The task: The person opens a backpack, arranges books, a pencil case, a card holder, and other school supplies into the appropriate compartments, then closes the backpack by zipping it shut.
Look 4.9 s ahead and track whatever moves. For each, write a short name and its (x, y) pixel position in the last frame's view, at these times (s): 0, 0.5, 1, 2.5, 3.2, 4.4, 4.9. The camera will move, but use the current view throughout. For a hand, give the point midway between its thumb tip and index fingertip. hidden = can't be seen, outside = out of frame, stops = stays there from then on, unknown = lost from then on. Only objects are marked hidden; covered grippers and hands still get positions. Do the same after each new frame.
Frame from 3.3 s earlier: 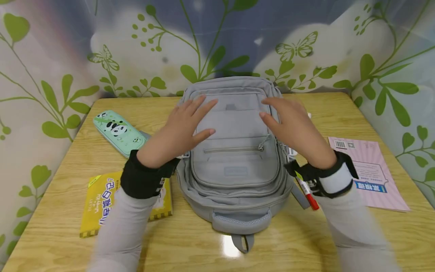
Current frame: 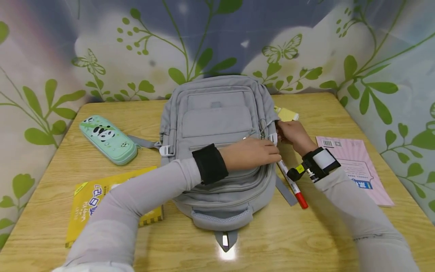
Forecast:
gray backpack: (219, 142) (218, 142) (217, 142) (216, 148) (217, 147) (216, 152) (215, 154)
left hand: (273, 160) (272, 160) (271, 159) (157, 161) (159, 173) (196, 216) (181, 215)
right hand: (273, 128) (266, 126) (264, 133) (264, 131) (179, 153) (180, 154) (192, 215)

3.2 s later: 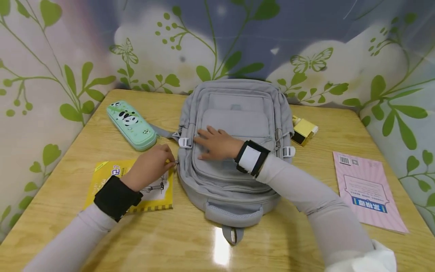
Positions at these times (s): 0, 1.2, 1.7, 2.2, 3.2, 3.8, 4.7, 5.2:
left hand: (177, 164) (211, 209) (197, 206) (199, 188) (204, 195) (208, 186) (203, 170) (203, 159)
right hand: (197, 148) (198, 148) (207, 207) (212, 211) (275, 196) (293, 193) (296, 157) unknown

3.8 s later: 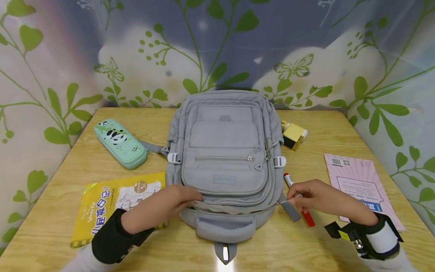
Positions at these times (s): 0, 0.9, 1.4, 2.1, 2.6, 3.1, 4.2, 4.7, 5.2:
pink book: (361, 189) (361, 189) (361, 189) (368, 187) (373, 157) (292, 180) (214, 152) (212, 153) hidden
left hand: (201, 199) (194, 183) (193, 171) (203, 119) (206, 118) (209, 111) (215, 121) (213, 119) (215, 128)
right hand: (287, 198) (288, 162) unknown

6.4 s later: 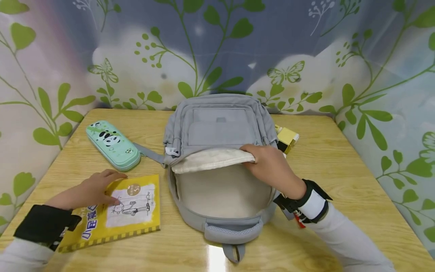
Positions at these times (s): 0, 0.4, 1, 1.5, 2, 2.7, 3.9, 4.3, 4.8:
yellow book: (114, 212) (115, 211) (119, 218) (130, 206) (159, 230) (228, 193) (238, 167) hidden hidden
left hand: (131, 186) (133, 191) (124, 188) (118, 181) (137, 198) (199, 168) (231, 157) (193, 187) (165, 151)
right hand: (238, 156) (238, 158) (239, 156) (239, 147) (238, 143) (238, 147) (240, 144) (240, 166) (221, 167)

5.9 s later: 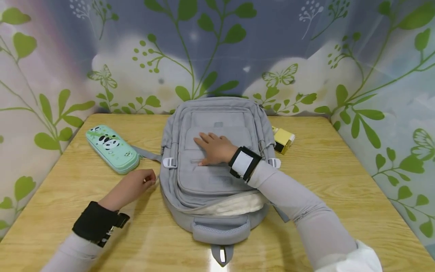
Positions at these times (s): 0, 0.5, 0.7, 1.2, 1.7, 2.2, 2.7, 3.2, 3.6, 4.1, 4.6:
left hand: (159, 181) (161, 206) (176, 223) (181, 224) (187, 217) (196, 211) (193, 211) (189, 210) (189, 212) (202, 187) (232, 148)

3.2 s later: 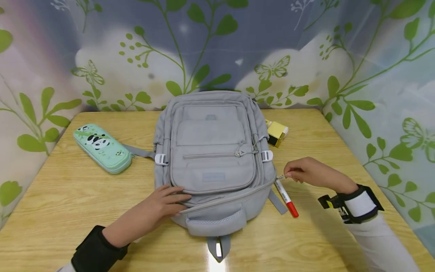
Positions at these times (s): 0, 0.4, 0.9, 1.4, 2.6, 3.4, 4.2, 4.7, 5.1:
left hand: (185, 208) (184, 210) (197, 185) (226, 144) (232, 147) (257, 185) (247, 192) (199, 199) (166, 183)
right hand: (281, 176) (273, 157) (265, 148) (251, 155) (247, 198) (260, 174) (249, 181) (254, 176) (260, 173)

